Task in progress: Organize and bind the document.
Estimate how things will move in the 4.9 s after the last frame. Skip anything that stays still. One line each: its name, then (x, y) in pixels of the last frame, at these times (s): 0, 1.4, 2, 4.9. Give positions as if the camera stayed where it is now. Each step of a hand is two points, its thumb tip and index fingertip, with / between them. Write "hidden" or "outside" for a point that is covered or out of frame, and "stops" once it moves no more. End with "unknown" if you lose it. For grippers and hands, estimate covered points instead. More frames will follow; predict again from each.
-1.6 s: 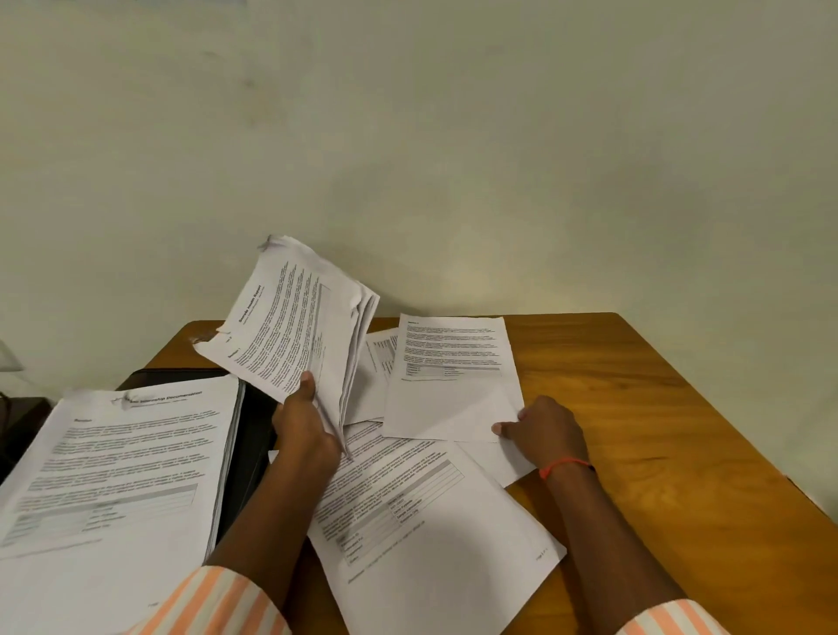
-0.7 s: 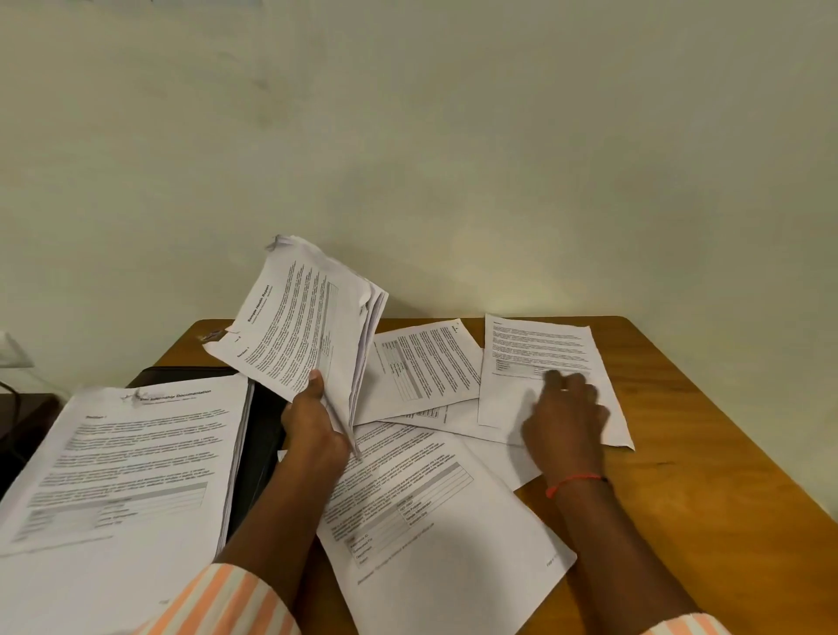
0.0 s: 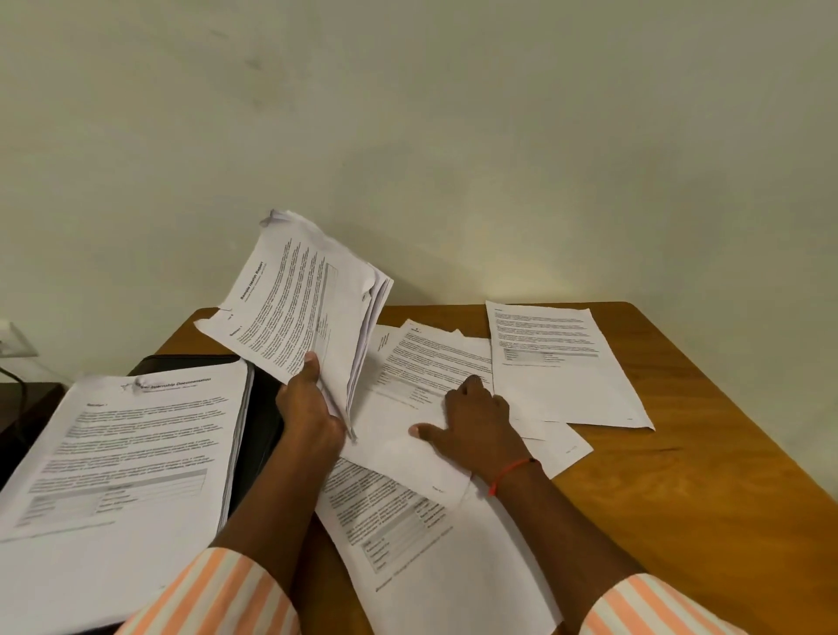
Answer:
printed sheet: (412, 406) (442, 355) (493, 351) (604, 432)
right hand: (411, 423)/(446, 415) (487, 384)/(486, 363) (531, 379)/(527, 360) unknown

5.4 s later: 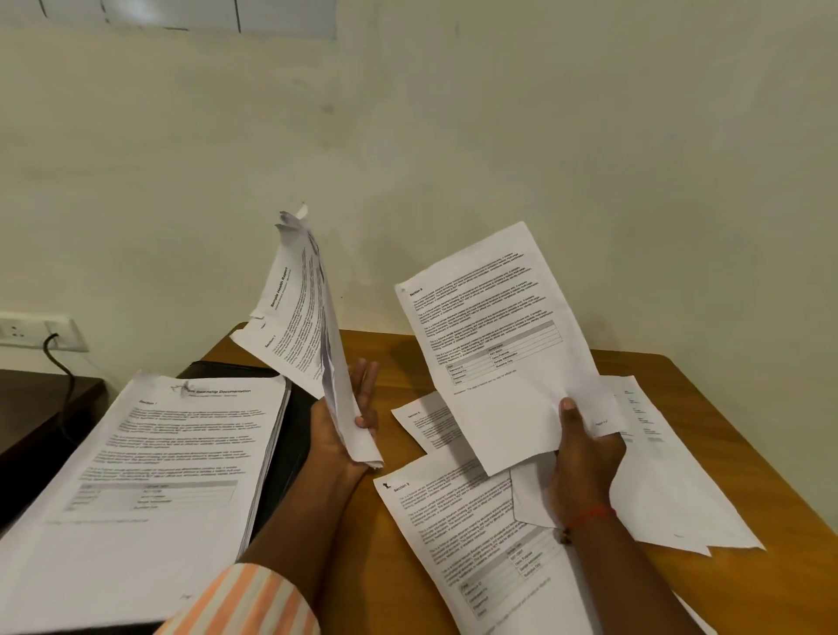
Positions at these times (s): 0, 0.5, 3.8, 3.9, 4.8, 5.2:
stack of health report pages: hidden (403, 354) hidden hidden (397, 335) (460, 394)
printed sheet: hidden (528, 410) (599, 398) stops
printed sheet: (428, 422) (428, 422) hidden (526, 359) (525, 356) hidden

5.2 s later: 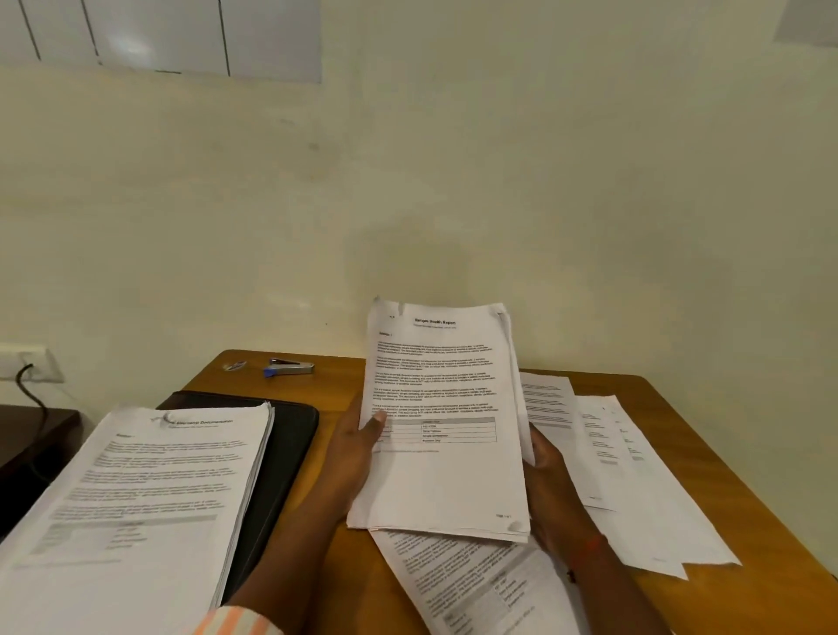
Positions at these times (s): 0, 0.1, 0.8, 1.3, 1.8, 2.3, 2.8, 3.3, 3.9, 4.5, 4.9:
stack of health report pages: (443, 419) (439, 415) (454, 394) (399, 384) (377, 387) (374, 380) (373, 379) (383, 378) (400, 389) stops
printed sheet: (622, 511) (622, 511) (622, 511) (622, 511) (622, 511) (622, 511) (622, 511) (622, 511) (566, 466) (569, 442) (593, 393)
printed sheet: (557, 419) (557, 419) (557, 419) (557, 419) (538, 430) (540, 361) (532, 361) (469, 452) (474, 470) stops
left hand: (384, 409)/(383, 386) (384, 406)/(379, 379) (388, 397)/(382, 385) (352, 400)/(344, 385) (349, 416)/(344, 408) (347, 415)/(346, 412) (347, 412)/(345, 410) (357, 413)/(356, 404) (365, 415)/(363, 405) stops
right hand: (498, 440)/(490, 419) (523, 424)/(500, 415) (495, 430)/(511, 404) (543, 434)/(571, 429) (562, 467)/(591, 462) (568, 426)/(575, 413) (563, 424)/(573, 411) (493, 461)/(518, 436) (563, 472)/(636, 471) (602, 441)/(620, 435) (624, 420)/(641, 424)

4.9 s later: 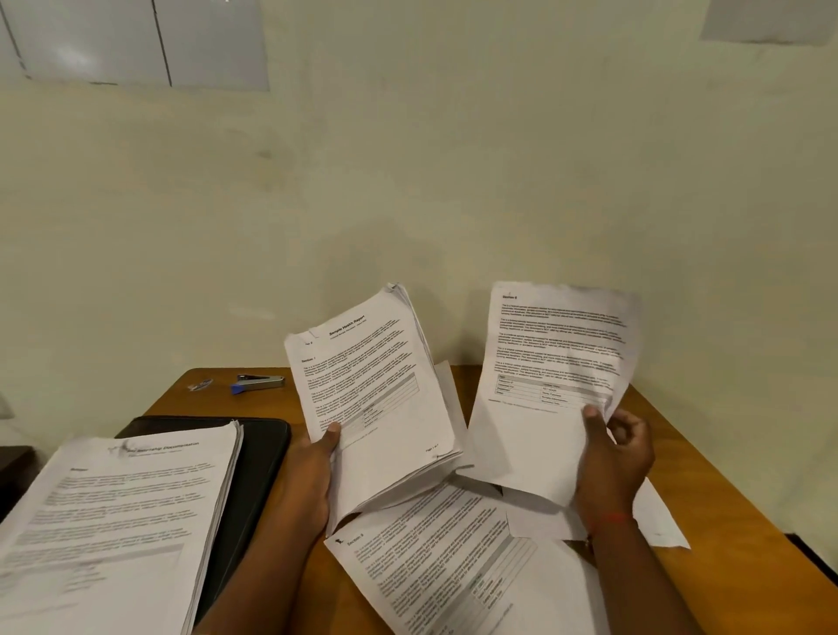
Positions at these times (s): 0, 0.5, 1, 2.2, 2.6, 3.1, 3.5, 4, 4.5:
stack of health report pages: (371, 395) (370, 395) (406, 424) (433, 390) (369, 375) (387, 392) (401, 396) (416, 403) (439, 427)
printed sheet: (657, 517) (657, 517) (657, 517) (657, 517) (657, 517) (538, 465) (584, 387) (522, 402) hidden
printed sheet: (553, 386) (615, 382) (430, 544) hidden hidden hidden hidden hidden hidden
left hand: (338, 426)/(336, 416) (340, 424)/(341, 417) (358, 430)/(362, 420) (370, 417)/(366, 409) (321, 415)/(307, 393) (340, 426)/(334, 412) (349, 422)/(340, 409) (360, 424)/(357, 410) (374, 427)/(370, 406)
right hand: (588, 409)/(605, 411) (628, 415)/(657, 424) (456, 445)/(470, 417) (480, 430)/(486, 406) (520, 419)/(531, 420) (563, 468)/(617, 467) (618, 415)/(625, 408) (530, 422)/(525, 412) (494, 426)/(487, 414)

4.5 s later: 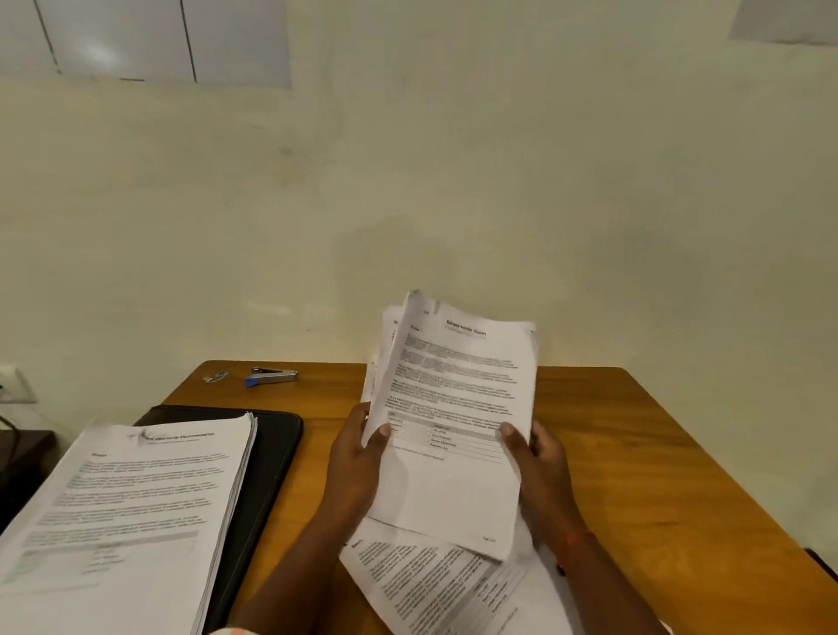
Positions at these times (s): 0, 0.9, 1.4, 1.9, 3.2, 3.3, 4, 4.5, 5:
stack of health report pages: (452, 426) (449, 393) (356, 380) (317, 377) (421, 407) (419, 406) (448, 392) (455, 392) (380, 385)
printed sheet: (465, 583) (465, 583) (465, 583) (465, 583) (465, 583) (465, 583) (465, 583) (465, 583) (459, 555)
left hand: (387, 423)/(383, 402) (396, 420)/(380, 398) (329, 423)/(322, 409) (334, 422)/(357, 418) (373, 418)/(370, 398) (372, 418)/(370, 397) (386, 403)/(364, 385) (389, 410)/(376, 395) (340, 411)/(323, 397)
right hand: (507, 426)/(501, 414) (495, 429)/(506, 406) (461, 447)/(465, 433) (495, 459)/(495, 439) (486, 451)/(479, 436) (487, 449)/(479, 431) (491, 433)/(508, 407) (487, 436)/(501, 403) (471, 521)/(506, 485)

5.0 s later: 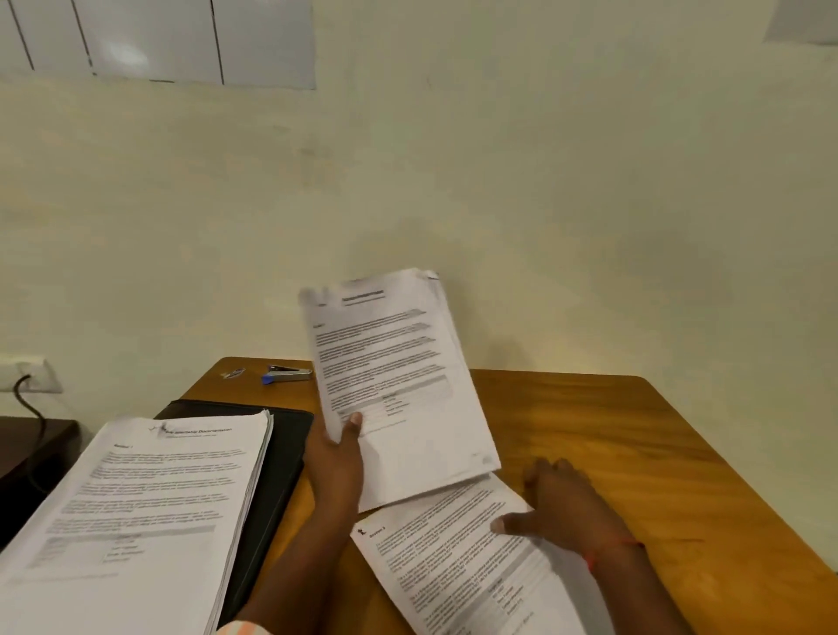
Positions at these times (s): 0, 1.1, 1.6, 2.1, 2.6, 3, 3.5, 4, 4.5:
stack of health report pages: (395, 386) (465, 471) (473, 454) (485, 390) (470, 409) (464, 404) (460, 393) (470, 385) (463, 408)
printed sheet: (478, 563) (571, 408) hidden hidden hidden hidden hidden hidden hidden
left hand: (356, 411)/(339, 396) (420, 448)/(419, 436) (419, 434)/(416, 418) (414, 406)/(390, 388) (396, 406)/(390, 389) (399, 417)/(390, 407) (410, 423)/(399, 408) (423, 433)/(406, 413) (429, 452)/(417, 429)
right hand: (485, 527)/(522, 493) (528, 431)/(533, 419) (548, 420)/(529, 412) (533, 418)/(554, 391) (516, 439)/(520, 410) (497, 445)/(506, 421) (482, 458)/(491, 435) (490, 446)/(496, 423) (515, 424)/(511, 408)

